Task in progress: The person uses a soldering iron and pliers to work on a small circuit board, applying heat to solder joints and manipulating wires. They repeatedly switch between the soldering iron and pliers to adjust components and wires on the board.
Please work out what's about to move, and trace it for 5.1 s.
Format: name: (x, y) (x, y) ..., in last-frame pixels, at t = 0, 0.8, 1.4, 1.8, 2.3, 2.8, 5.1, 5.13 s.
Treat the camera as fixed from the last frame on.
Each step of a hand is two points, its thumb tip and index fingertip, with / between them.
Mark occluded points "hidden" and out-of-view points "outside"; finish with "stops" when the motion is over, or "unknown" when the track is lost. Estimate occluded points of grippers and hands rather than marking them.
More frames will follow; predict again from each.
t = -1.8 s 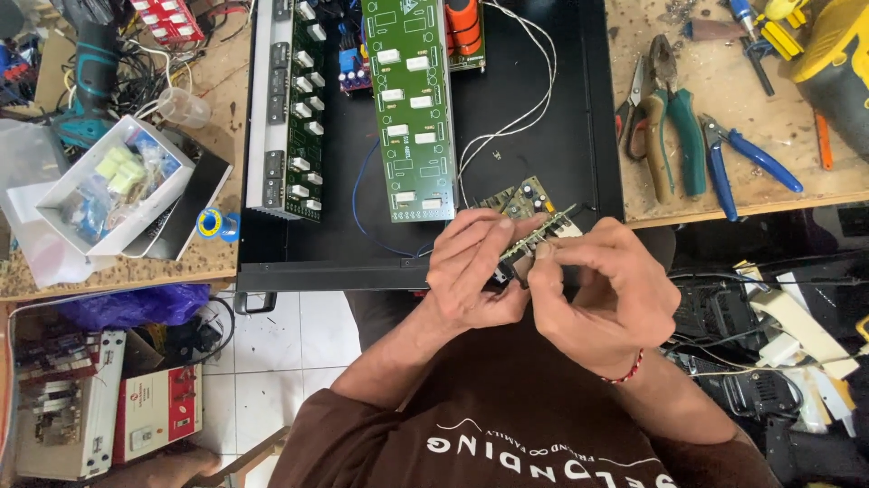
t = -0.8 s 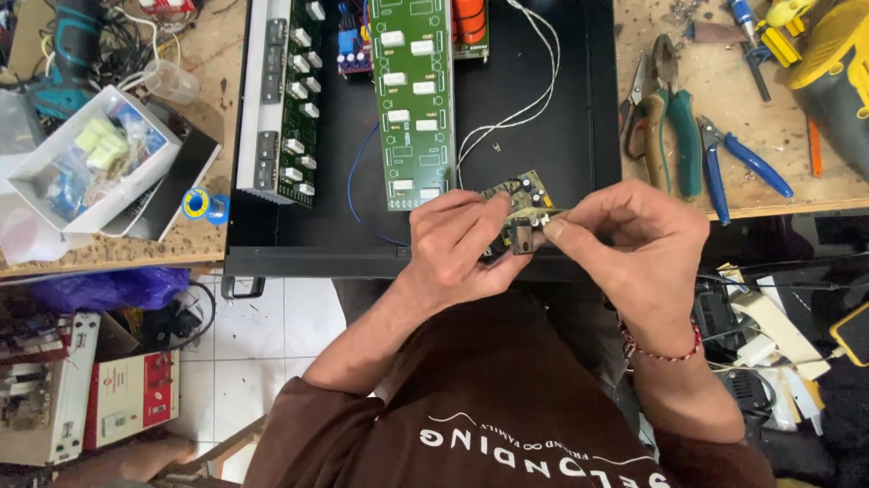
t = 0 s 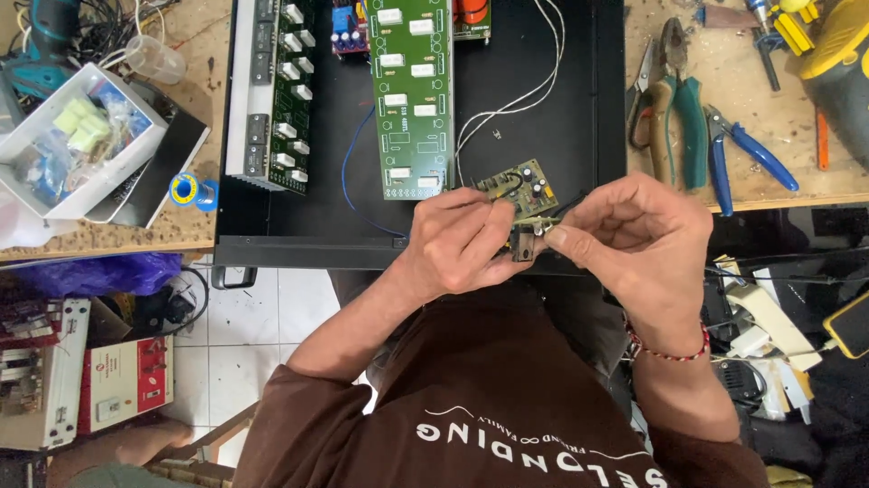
small circuit board with green underside: (521, 233) (521, 242) (523, 244) (527, 234) (526, 240) (529, 238) (500, 270) (502, 275)
tiny metal clip terminal: (540, 229) (544, 242) (549, 247) (545, 239) (544, 245) (546, 243) hidden hidden
left hand: (547, 240)/(509, 210) (543, 246)/(505, 215) (544, 254)/(515, 212) (545, 243)/(525, 188) (537, 248)/(531, 201) (543, 240)/(537, 199) (436, 239)/(552, 206) (444, 237)/(552, 208)
right hand: (547, 228)/(574, 221) (560, 236)/(559, 226) (549, 246)/(552, 229) stops

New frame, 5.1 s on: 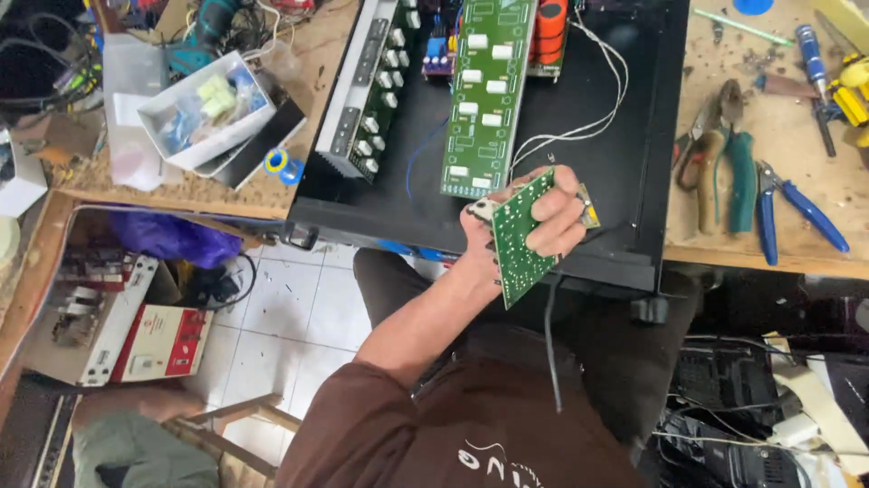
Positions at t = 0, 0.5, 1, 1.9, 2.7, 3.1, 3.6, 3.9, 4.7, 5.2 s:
small circuit board with green underside: (525, 240) (588, 194) (581, 191) (561, 205) (586, 164) stops
pliers with teal and tan handles: (724, 145) (724, 145) (724, 145) (724, 145) (724, 145) (721, 138) (730, 217) (693, 283) (688, 275) (686, 279)
tiny metal clip terminal: hidden hidden hidden (727, 190) hidden hidden (612, 170) (633, 185) stops
left hand: (481, 199)/(577, 179) (599, 196)/(590, 149) (590, 189)/(589, 157) (550, 198)/(579, 168) (622, 198)/(632, 214) (598, 173)/(624, 180) (599, 171)/(622, 113) (616, 172)/(642, 137) (612, 166)/(633, 155) (608, 167)/(632, 158)

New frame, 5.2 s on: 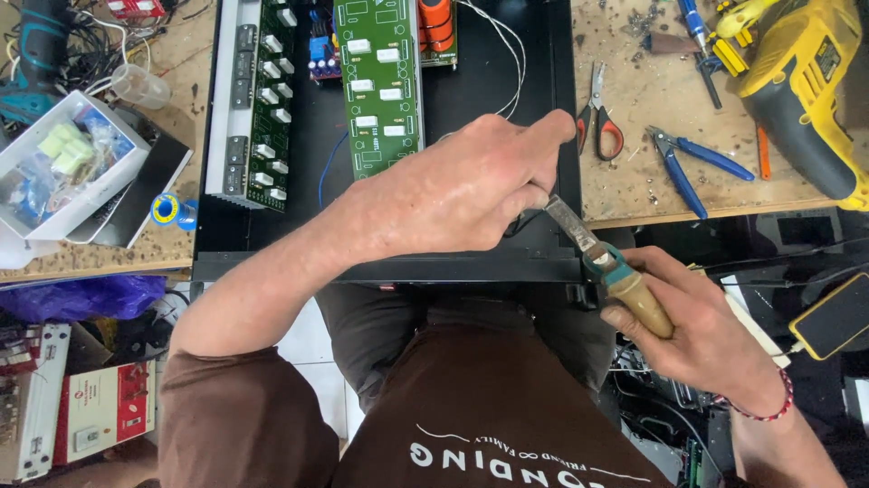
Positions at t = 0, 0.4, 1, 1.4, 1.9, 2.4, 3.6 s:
pliers with teal and tan handles: (611, 268) (606, 275) (613, 276) (609, 278) (648, 271) (631, 262) (635, 263)
tiny metal clip terminal: (547, 205) (541, 210) (545, 200) (549, 205) (568, 185) (579, 180) (578, 175)
left hand: (518, 186)/(538, 180) (510, 194)/(534, 189) (523, 183)/(535, 171) (525, 191)/(532, 177) (552, 175)/(529, 158) (563, 182)/(551, 186) (574, 178)/(563, 133)
right hand: (608, 313)/(633, 310) (598, 315)/(627, 305) (601, 316)/(628, 310) (598, 312)/(628, 302) (621, 309)/(636, 282) (608, 297)/(626, 281) (607, 303)/(624, 284)

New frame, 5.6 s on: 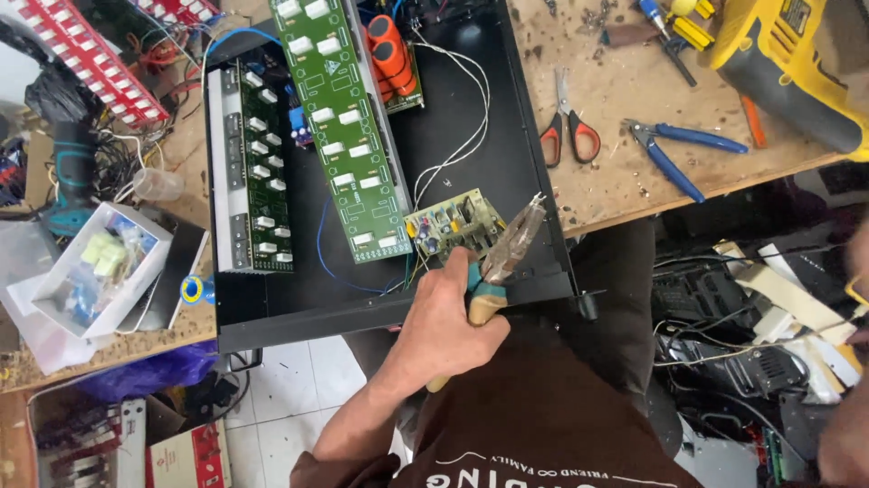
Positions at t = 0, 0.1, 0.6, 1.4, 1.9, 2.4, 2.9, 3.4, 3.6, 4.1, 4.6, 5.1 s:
pliers with teal and tan handles: (490, 282) (481, 282) (477, 285) (482, 285) (480, 284) (480, 286) (471, 274) (468, 271) (469, 270) (480, 272) (480, 272) (472, 269)
orange-handled soldering iron: hidden (749, 213) (656, 264) (639, 260) (642, 263) (630, 262) (608, 268) (637, 263) (815, 249) (641, 246) (632, 253) (634, 252)
tiny metal clip terminal: (539, 199) (525, 200) (518, 205) (525, 207) (522, 206) (525, 208) (522, 200) (517, 193) stops
left hand: (489, 318)/(473, 294) (482, 314)/(465, 294) (480, 315)/(467, 285) (484, 316)/(464, 293) (483, 315)/(464, 292) (482, 315)/(462, 289) (466, 311)/(451, 293) (469, 305)/(459, 288) (472, 306)/(460, 288) (480, 306)/(463, 288) (480, 307)/(466, 287) (473, 305)/(466, 286)
right hand: (851, 180)/(809, 153) (784, 239)/(777, 200) (686, 277)/(692, 255) (665, 271)/(676, 263) (654, 268)/(664, 259) (640, 273)/(648, 257) (629, 290)/(604, 281) (666, 284)/(633, 279) (792, 254)/(763, 249) (659, 257)/(665, 242) (653, 253)/(656, 246) (645, 259)/(655, 251)

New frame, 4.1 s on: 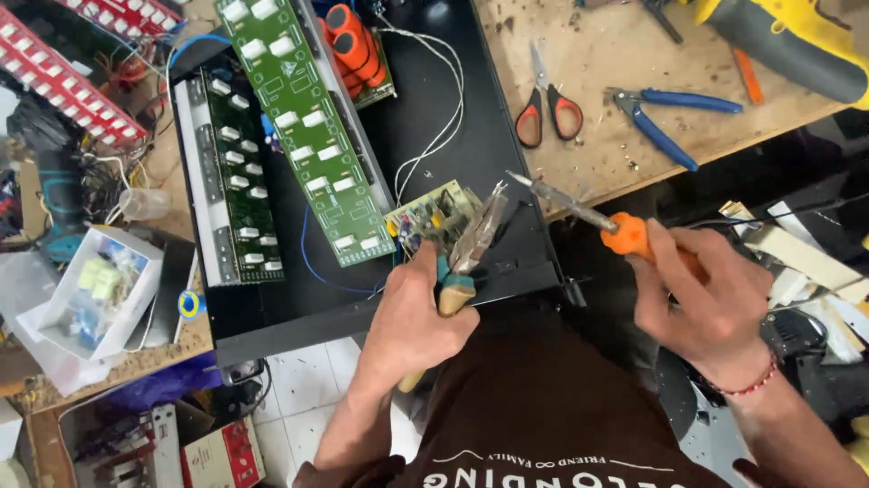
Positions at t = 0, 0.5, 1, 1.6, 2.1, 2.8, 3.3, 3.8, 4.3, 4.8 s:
pliers with teal and tan handles: (459, 274) (459, 274) (451, 272) (453, 274) (467, 284) (461, 270) (458, 277) (462, 295) (470, 303) (470, 312)
orange-handled soldering iron: (625, 233) (617, 240) (619, 238) (606, 236) (621, 242) (635, 263) (667, 254) (635, 258) (628, 257) (640, 249)
tiny metal clip terminal: (500, 187) (502, 187) (497, 184) (496, 187) (520, 205) (514, 195) (513, 196) (503, 194) (509, 200) (514, 206)
left hand: (461, 310)/(443, 292) (461, 311)/(447, 291) (455, 309)/(447, 289) (459, 309)/(448, 287) (463, 308)/(433, 275) (447, 290)/(411, 238) (457, 311)/(443, 290) (477, 339)/(496, 324) (471, 345)/(502, 319) (486, 350)/(506, 343)
right hand: (644, 242)/(649, 227) (640, 238)/(640, 232) (631, 245)/(639, 237) (620, 242)/(624, 239) (642, 250)/(639, 244) (657, 274)/(656, 263) (681, 273)/(694, 255) (653, 269)/(658, 259) (646, 264)/(650, 264) (667, 244)/(662, 262)

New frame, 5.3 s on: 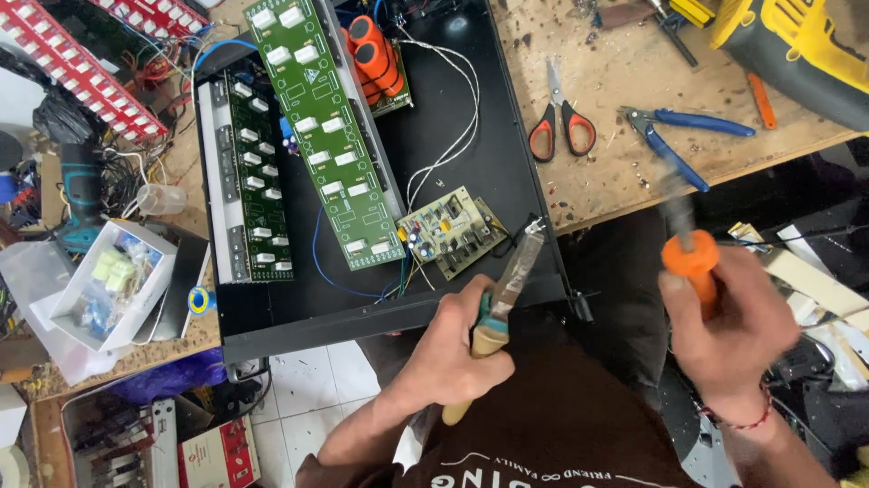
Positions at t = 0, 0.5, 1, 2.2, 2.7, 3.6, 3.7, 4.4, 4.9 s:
pliers with teal and tan handles: (493, 319) (517, 343) (490, 324) (486, 325) (485, 325) (486, 326) (484, 326) stops
orange-handled soldering iron: (690, 252) (672, 216) (641, 290) (627, 289) (637, 268) (640, 283) (628, 290) (610, 290) (604, 295)
tiny metal clip terminal: (536, 226) (559, 251) (525, 235) (514, 234) (513, 236) (513, 236) (510, 236) (502, 231) (501, 232)
left hand: (500, 355)/(489, 327) (521, 367)/(513, 337) (496, 348)/(475, 320) (489, 347)/(472, 318) (490, 348)/(473, 323) (490, 349)/(475, 322) (492, 348)/(476, 321) (486, 348)/(480, 317) (485, 350)/(478, 318)
right hand: (671, 267)/(683, 249) (602, 253)/(607, 205) (648, 293)/(666, 268) (644, 285)/(648, 274) (674, 270)/(662, 262) (668, 270)/(662, 269) (654, 278)/(650, 277) (625, 310)/(622, 276) (619, 316)/(612, 279)

